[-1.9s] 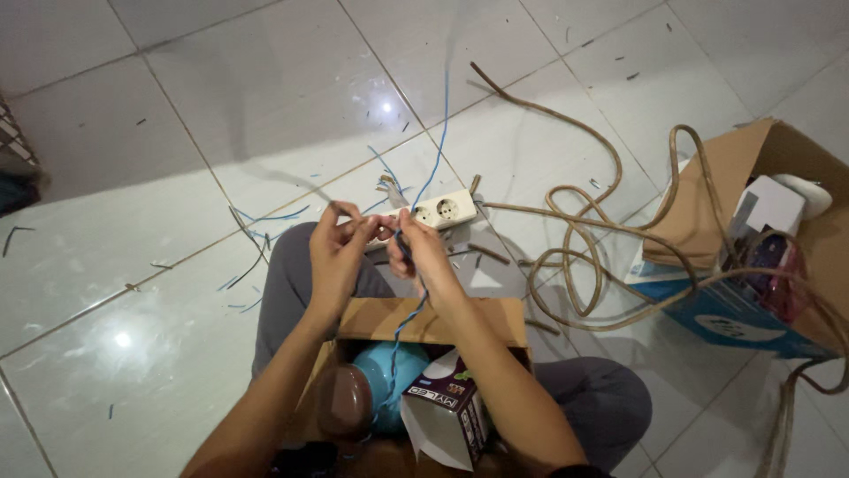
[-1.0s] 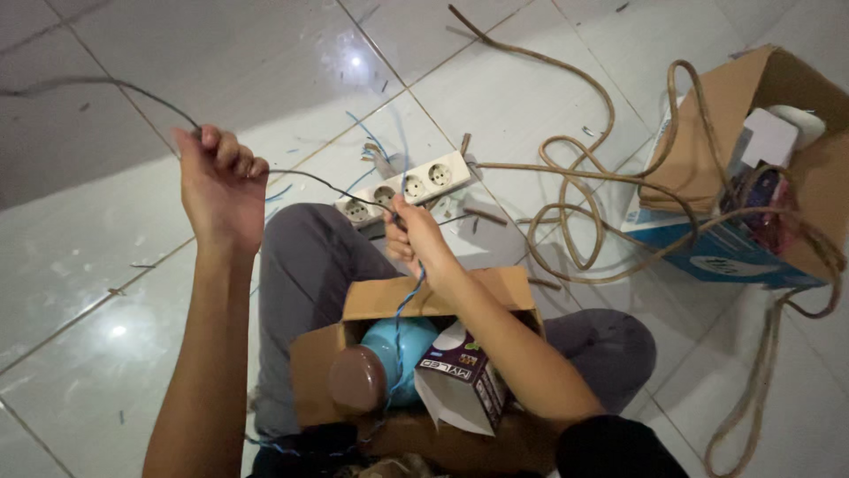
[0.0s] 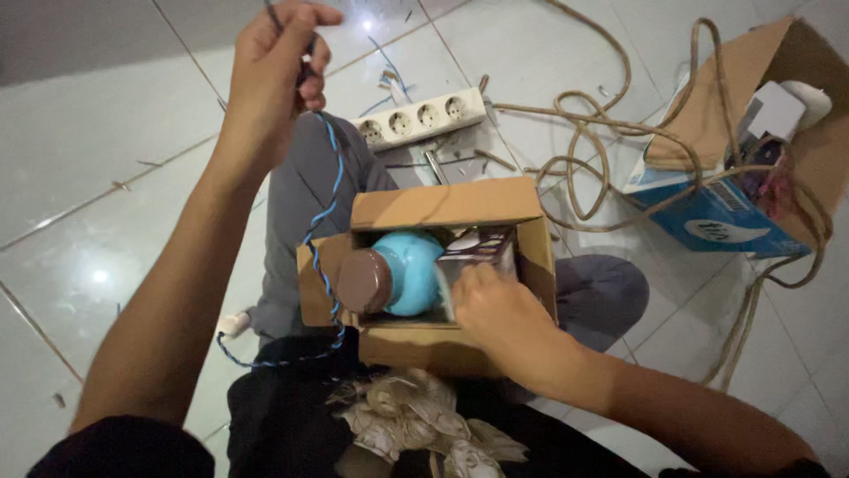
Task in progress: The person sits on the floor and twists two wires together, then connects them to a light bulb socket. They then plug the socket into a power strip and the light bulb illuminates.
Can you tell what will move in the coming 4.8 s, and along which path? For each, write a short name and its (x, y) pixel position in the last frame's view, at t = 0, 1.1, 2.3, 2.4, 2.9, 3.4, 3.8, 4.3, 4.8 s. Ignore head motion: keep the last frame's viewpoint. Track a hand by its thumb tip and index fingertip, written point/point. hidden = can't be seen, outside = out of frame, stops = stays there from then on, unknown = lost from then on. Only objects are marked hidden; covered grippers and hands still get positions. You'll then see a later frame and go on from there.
twisted blue and black wire with plug: (332, 146) (494, 266) (334, 186) (340, 173) (342, 161) (385, 176) (397, 182) (404, 177) (393, 178)
white LED light bulb: hidden hidden (472, 170) (421, 174) (423, 179) (454, 180) (443, 186) (450, 182) (438, 175)
purple light bulb carton: (478, 270) (517, 302) (412, 239) stops
left hand: (304, 15)/(330, 26) (490, 353)/(517, 261) (385, 153)/(342, 130) (391, 150)/(356, 122) (394, 143)/(349, 97) (412, 178)/(384, 104) (398, 168)/(400, 159) (402, 164)/(406, 158) (382, 150)/(402, 159)
right hand: (482, 316)/(476, 300) (516, 330)/(506, 287) (499, 163)/(465, 150) (438, 165)/(406, 158) (424, 197)/(420, 144) (481, 145)/(462, 134) (482, 138)/(438, 142) (494, 138)/(455, 134) (484, 143)/(429, 150)

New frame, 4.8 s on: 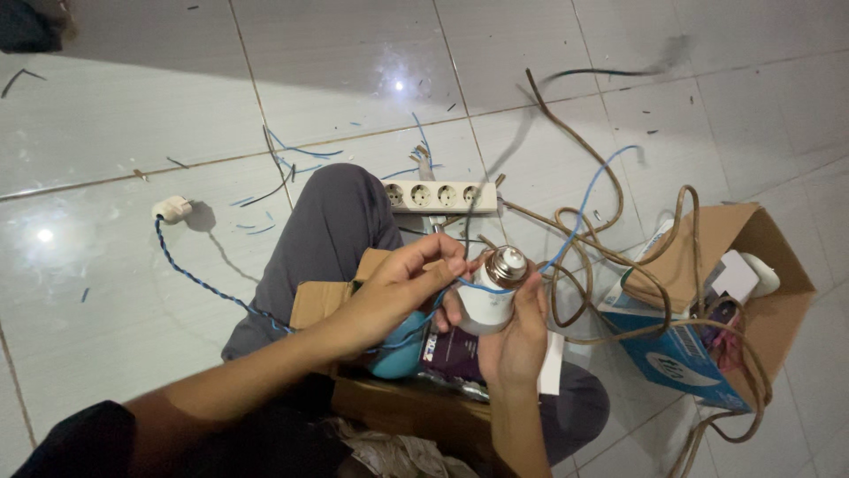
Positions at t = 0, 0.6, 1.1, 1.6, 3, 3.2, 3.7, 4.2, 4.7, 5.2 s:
twisted blue and black wire with plug: (451, 285) (447, 288) (450, 284) (445, 276) (461, 277) (470, 271) (464, 256) (458, 252) (384, 261) (365, 260)
white LED light bulb: (491, 295) (494, 317) (500, 310) (494, 295) (484, 315) (494, 313) (475, 283) (458, 267) (379, 261) (357, 265)
left hand: (453, 262)/(464, 272) (469, 270)/(467, 276) (460, 325)/(491, 276) (489, 305)/(495, 252) (512, 291)/(515, 275) (488, 307)/(455, 279) (500, 302)/(479, 255) (484, 292)/(463, 242) (396, 278)/(389, 235) (371, 271)/(362, 236)
right hand: (539, 281)/(489, 271) (520, 286)/(487, 281) (527, 275)/(499, 274) (531, 262)/(515, 259) (530, 281)/(540, 283) (539, 285)/(553, 287) (516, 290)/(524, 289) (498, 289)/(505, 285) (407, 281)/(408, 275) (379, 273)/(381, 265)

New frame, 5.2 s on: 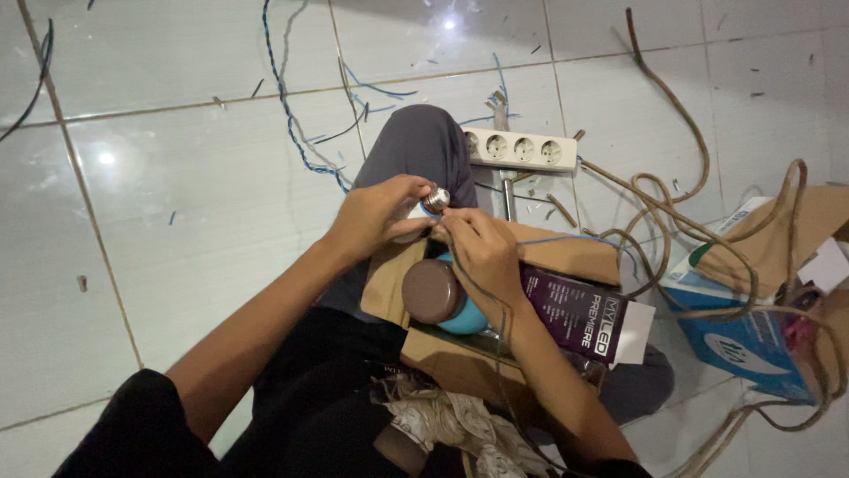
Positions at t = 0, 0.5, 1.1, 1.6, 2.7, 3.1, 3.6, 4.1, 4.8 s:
twisted blue and black wire with plug: (427, 210) (429, 210) (428, 203) (432, 206) (421, 200) (403, 196) (401, 220) (427, 217) (448, 178)
white LED light bulb: (418, 215) (416, 213) (418, 207) (422, 209) (421, 211) (399, 208) (398, 242) (411, 244) (423, 227)
left hand: (432, 223)/(426, 185) (431, 222)/(428, 188) (438, 227)/(431, 195) (441, 227)/(439, 207) (400, 175)/(411, 186) (378, 159)/(396, 177) (401, 195)/(403, 212) (437, 211)/(440, 209) (457, 182)/(450, 182)
right hand: (442, 226)/(445, 217) (437, 223)/(442, 213) (449, 222)/(444, 215) (449, 204)/(452, 197) (449, 221)/(454, 218) (442, 236)/(442, 221) (462, 233)/(461, 229) (469, 211)/(489, 199) (444, 209)/(452, 210)

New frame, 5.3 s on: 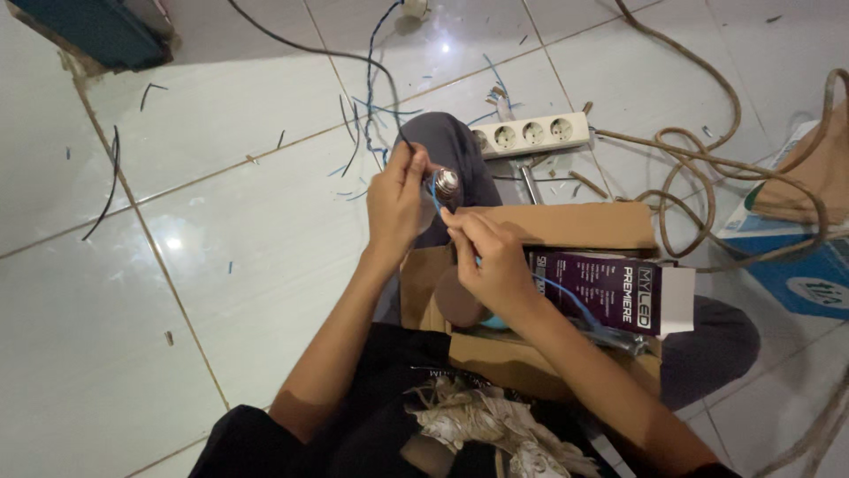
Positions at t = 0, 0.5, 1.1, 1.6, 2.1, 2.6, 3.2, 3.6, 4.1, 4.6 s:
twisted blue and black wire with plug: (430, 189) (441, 169) (438, 215) (471, 177) (467, 143) (456, 174) (486, 193) (499, 134) (528, 132) (518, 154)
white LED light bulb: (432, 202) (463, 199) (468, 259) (464, 212) (480, 169) (501, 200) (489, 228) (501, 169) (540, 153) (536, 180)
left hand: (419, 152)/(427, 159) (418, 143)/(436, 154) (437, 135)/(431, 172) (482, 141)/(486, 145) (406, 146)/(427, 161) (452, 144)/(468, 136) (505, 163)/(502, 172) (490, 173)/(487, 171) (499, 178)/(513, 210) (446, 172)/(446, 195)
right hand: (453, 230)/(448, 215) (454, 238)/(469, 180) (462, 295)/(476, 235) (450, 227)/(471, 211) (472, 190)/(483, 168) (493, 233)/(506, 195) (484, 261)/(517, 227) (484, 186)/(505, 172) (527, 174)/(529, 156) (526, 211)/(535, 177)

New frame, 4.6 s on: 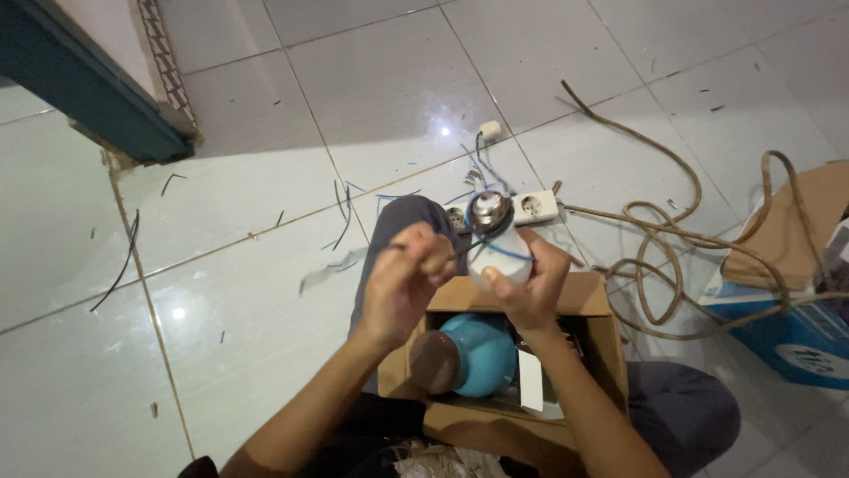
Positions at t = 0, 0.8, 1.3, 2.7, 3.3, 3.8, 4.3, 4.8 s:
twisted blue and black wire with plug: (478, 223) (445, 283) (475, 242) (436, 230) (489, 237) (507, 210) (481, 189) (526, 197)
white LED light bulb: (496, 244) (452, 314) (462, 286) (429, 238) (473, 259) (484, 232) (482, 238) (513, 222)
left hand: (419, 237)/(419, 255) (438, 237)/(439, 261) (452, 271)/(463, 260) (402, 219)/(416, 227) (469, 259)/(476, 252) (485, 229)/(471, 212) (483, 192)/(477, 184) (509, 177)/(506, 171)
right hand: (488, 269)/(498, 242) (449, 345)/(457, 295) (447, 309)/(462, 274) (482, 244)/(491, 246) (514, 241)/(531, 243) (496, 195)/(510, 201) (495, 193)/(497, 189) (535, 222)/(539, 218)

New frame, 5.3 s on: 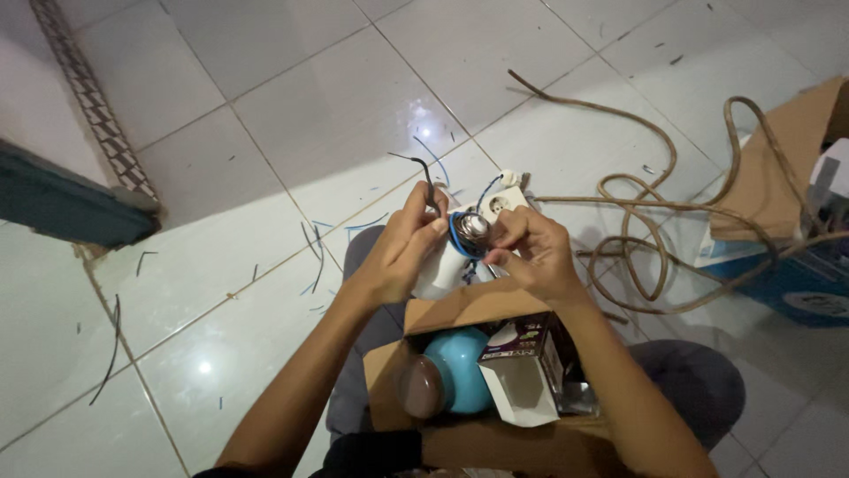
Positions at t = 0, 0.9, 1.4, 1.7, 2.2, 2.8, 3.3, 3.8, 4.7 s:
twisted blue and black wire with plug: (458, 236) (465, 240) (454, 229) (466, 230) (476, 230) (484, 224) (475, 221) (475, 225) (463, 252)
white LED light bulb: (447, 259) (470, 260) (464, 244) (475, 245) (489, 246) (493, 253) (478, 254) (480, 260) (464, 283)
left hand: (438, 224)/(443, 216) (458, 240)/(449, 231) (443, 235)/(438, 225) (455, 239)/(455, 223) (460, 231)/(466, 218) (464, 242)/(479, 229) (498, 266)/(472, 217) (454, 255)/(477, 224) (449, 243)/(459, 241)
right hand: (487, 256)/(506, 248) (505, 230)/(503, 220) (488, 249)/(493, 212) (470, 245)/(496, 215) (473, 246)/(511, 221) (477, 263)/(521, 231) (486, 260)/(508, 222) (468, 272)/(518, 227) (499, 230)/(471, 221)

